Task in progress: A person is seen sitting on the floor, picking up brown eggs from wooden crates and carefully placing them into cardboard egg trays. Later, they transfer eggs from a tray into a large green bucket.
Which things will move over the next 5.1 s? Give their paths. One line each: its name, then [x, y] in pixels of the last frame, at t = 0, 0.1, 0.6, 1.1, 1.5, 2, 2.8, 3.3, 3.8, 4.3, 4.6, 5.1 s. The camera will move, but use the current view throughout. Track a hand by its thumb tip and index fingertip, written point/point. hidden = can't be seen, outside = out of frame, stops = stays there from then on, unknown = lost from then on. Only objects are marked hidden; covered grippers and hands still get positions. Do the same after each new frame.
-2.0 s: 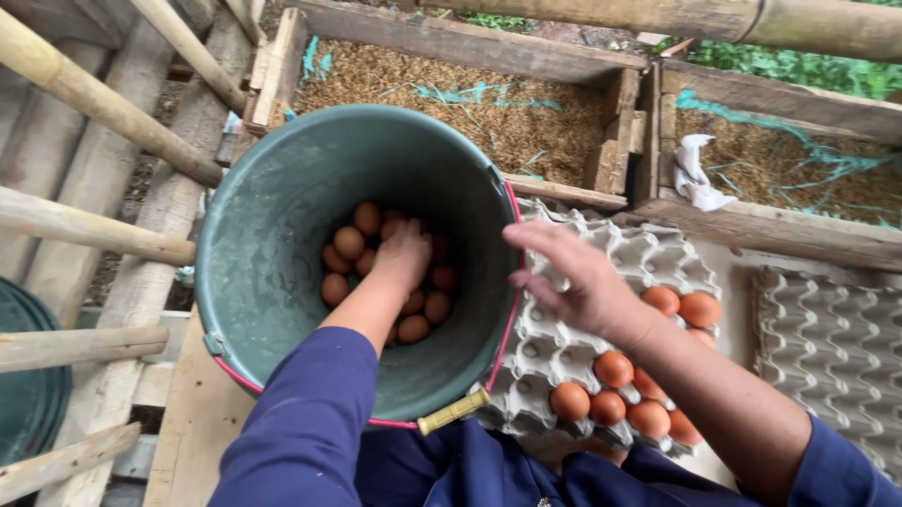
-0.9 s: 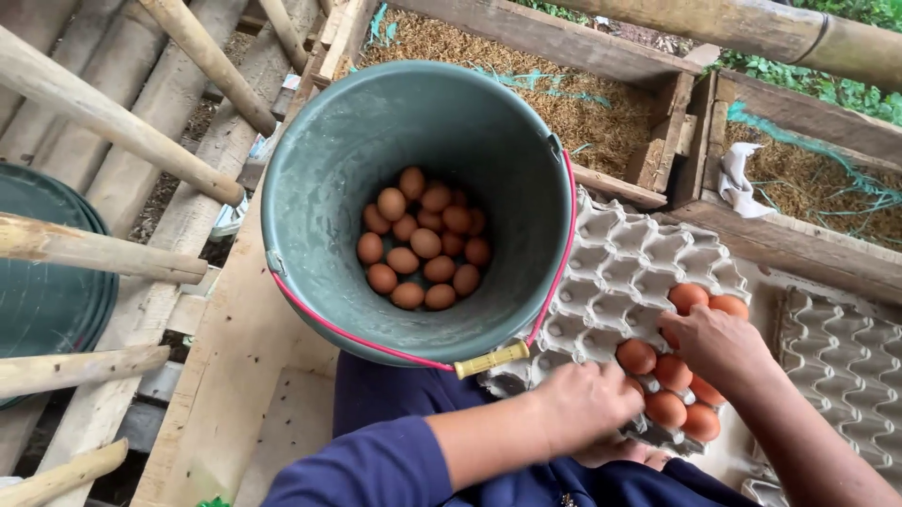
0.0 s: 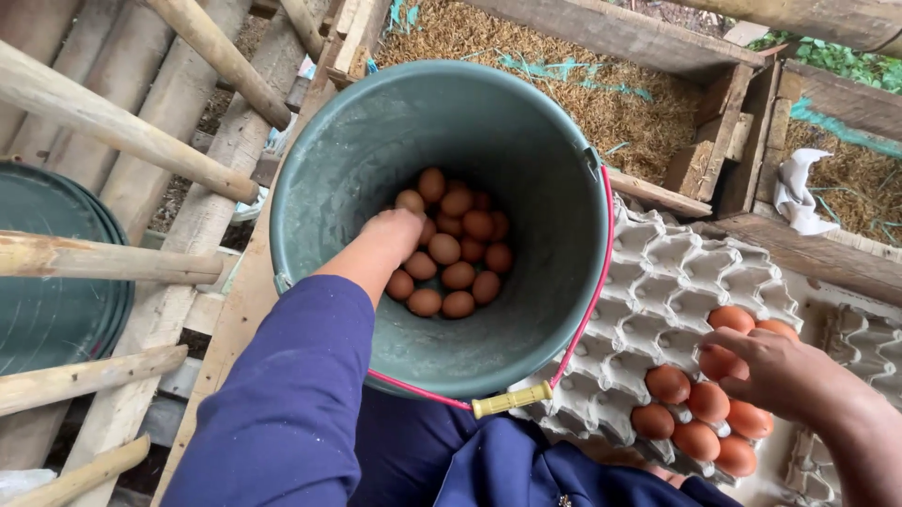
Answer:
brown egg: [722, 362] [724, 358] [643, 327] [527, 261] hidden hidden hidden hidden hidden hidden hidden hidden
brown egg: [730, 321] [730, 321] [730, 321] [730, 321] [730, 321] [730, 321] [689, 272] [640, 215] hidden hidden hidden hidden
brown egg: [775, 331] [775, 331] [775, 331] [775, 331] [775, 331] [775, 331] [772, 335] [763, 332] [796, 330] [687, 321] [632, 319] hidden
left hand: [417, 223]/[416, 227] [416, 229]/[415, 232] [592, 290]/[596, 248] [536, 294]/[538, 250] [496, 256]/[489, 255] [505, 248]/[488, 248] [737, 320]/[741, 315] [628, 231]/[651, 184] [438, 222]/[445, 211] [591, 235]/[576, 190] [642, 380]/[669, 311] [463, 270]/[456, 274]
right hand: [734, 386]/[712, 352] [726, 382]/[713, 345] [677, 389]/[659, 321] [665, 338]/[683, 265] [698, 347]/[692, 303] [821, 311]/[824, 284] [763, 351]/[766, 315] [764, 354]/[769, 320] [795, 362]/[813, 312] [708, 374]/[711, 301] [658, 365]/[658, 313] [773, 355]/[813, 299]

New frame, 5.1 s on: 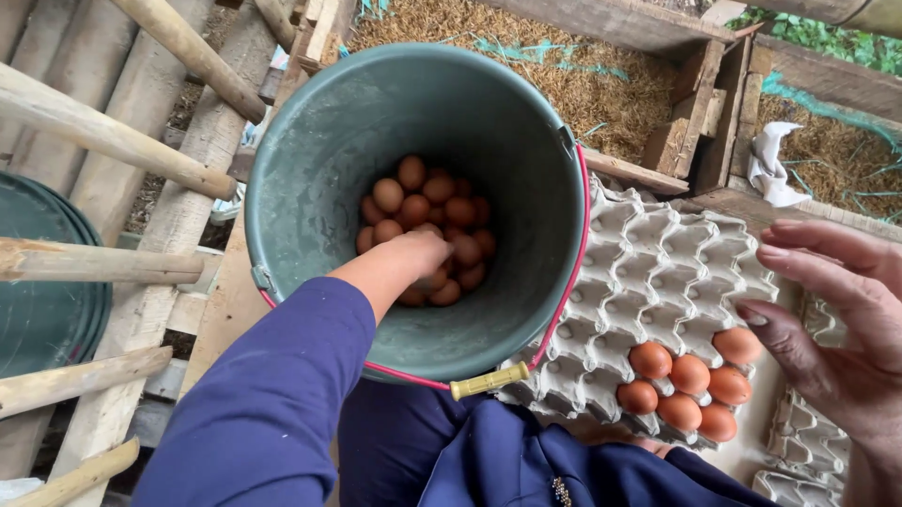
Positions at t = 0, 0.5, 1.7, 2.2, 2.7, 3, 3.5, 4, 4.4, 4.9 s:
brown egg: [650, 361] [650, 361] hidden [504, 234] hidden hidden hidden hidden hidden hidden
brown egg: [689, 375] [689, 375] [691, 377] [678, 372] [678, 369] [689, 366] [630, 304] hidden hidden hidden
left hand: [446, 255]/[440, 260] [454, 236]/[445, 246] [663, 365]/[684, 357] [498, 253]/[516, 221] [451, 286]/[462, 280] [471, 255]/[466, 260] [608, 356]/[650, 282] [412, 272]/[411, 250] [372, 281]/[387, 257] [404, 230]/[396, 244]
right hand: [739, 316]/[774, 258] [795, 295]/[815, 266] [699, 389]/[705, 365] [681, 382]/[678, 378] [683, 386]/[668, 369] [683, 390]/[669, 354] [657, 375]/[639, 305] [638, 334]/[644, 276] [647, 326]/[646, 279] [730, 332]/[740, 295]

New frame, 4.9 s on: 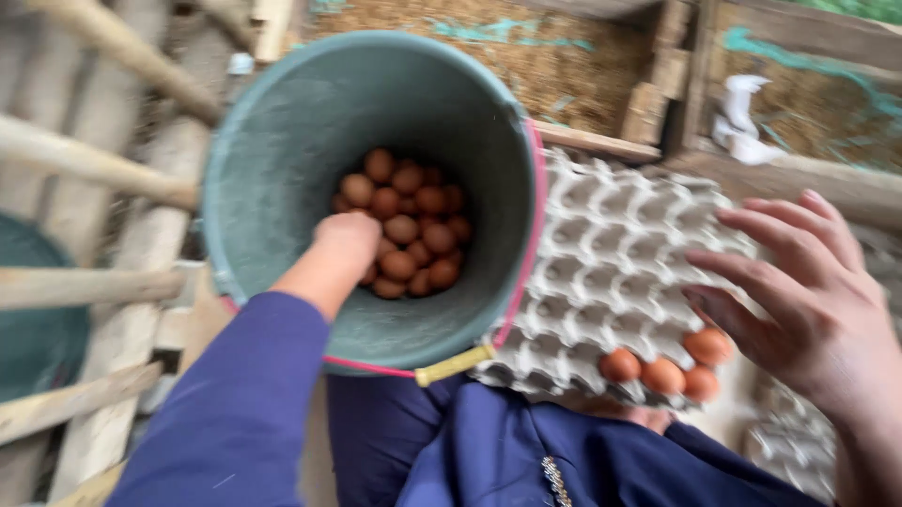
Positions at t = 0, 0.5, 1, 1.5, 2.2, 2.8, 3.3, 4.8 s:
brown egg: [704, 292] [699, 294] [704, 291] [704, 293] [723, 279] [575, 262] hidden [394, 218]
brown egg: [708, 345] [708, 345] [708, 345] [708, 345] [708, 345] [708, 345] [708, 345] [697, 327]
brown egg: [620, 366] [543, 313] [455, 252] [352, 180] [328, 209] [314, 227] stops
left hand: [367, 232]/[362, 247] [693, 418]/[695, 368] [647, 368]/[646, 371] [342, 199]/[343, 170] [327, 202]/[330, 198] [553, 343]/[570, 236] [405, 207]/[413, 211] [668, 398]/[672, 364]
right hand: [693, 299]/[697, 260] [725, 327]/[714, 295] [715, 317]/[705, 283] [706, 320]/[697, 287] [725, 312]/[722, 274] [585, 328]/[591, 274] [654, 284]/[680, 192] [703, 356]/[700, 320]

